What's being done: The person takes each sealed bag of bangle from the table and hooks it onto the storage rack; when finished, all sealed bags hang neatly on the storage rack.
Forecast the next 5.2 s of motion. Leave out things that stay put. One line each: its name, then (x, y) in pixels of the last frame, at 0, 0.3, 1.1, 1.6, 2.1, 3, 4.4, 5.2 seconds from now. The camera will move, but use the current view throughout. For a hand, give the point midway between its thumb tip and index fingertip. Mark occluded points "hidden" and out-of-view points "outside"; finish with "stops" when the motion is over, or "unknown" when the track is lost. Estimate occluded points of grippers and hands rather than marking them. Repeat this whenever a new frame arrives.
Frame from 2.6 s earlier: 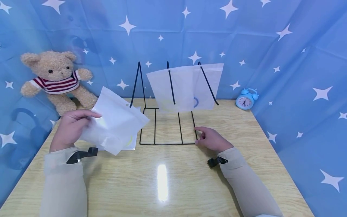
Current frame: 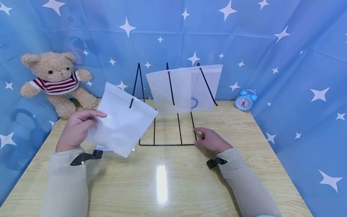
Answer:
white sealed bag with pale bangle: (122, 121) (123, 118) (129, 103) (133, 94) (137, 93) stops
white sealed bag with yellow bangle: (102, 148) (102, 148) (102, 148) (102, 148) (102, 148) (102, 148) (120, 129) (118, 125)
left hand: (104, 118) (106, 116) (119, 112) (125, 112) (115, 112) (116, 127) (116, 129) (110, 122)

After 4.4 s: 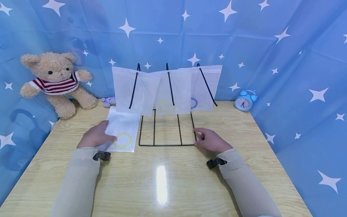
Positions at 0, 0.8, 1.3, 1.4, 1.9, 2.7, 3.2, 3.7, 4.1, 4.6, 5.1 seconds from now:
white sealed bag with yellow bangle: (120, 130) (119, 125) (116, 122) (116, 120) (107, 110) (88, 103) (83, 104) (88, 106) (102, 113) (116, 122) (121, 125)
left hand: (115, 129) (110, 122) (106, 119) (105, 117) (94, 111) (73, 110) (70, 111) (76, 110) (88, 113) (101, 116) (106, 118)

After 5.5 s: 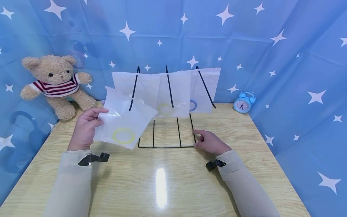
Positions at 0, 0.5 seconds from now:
white sealed bag with yellow bangle: (124, 119) (128, 105)

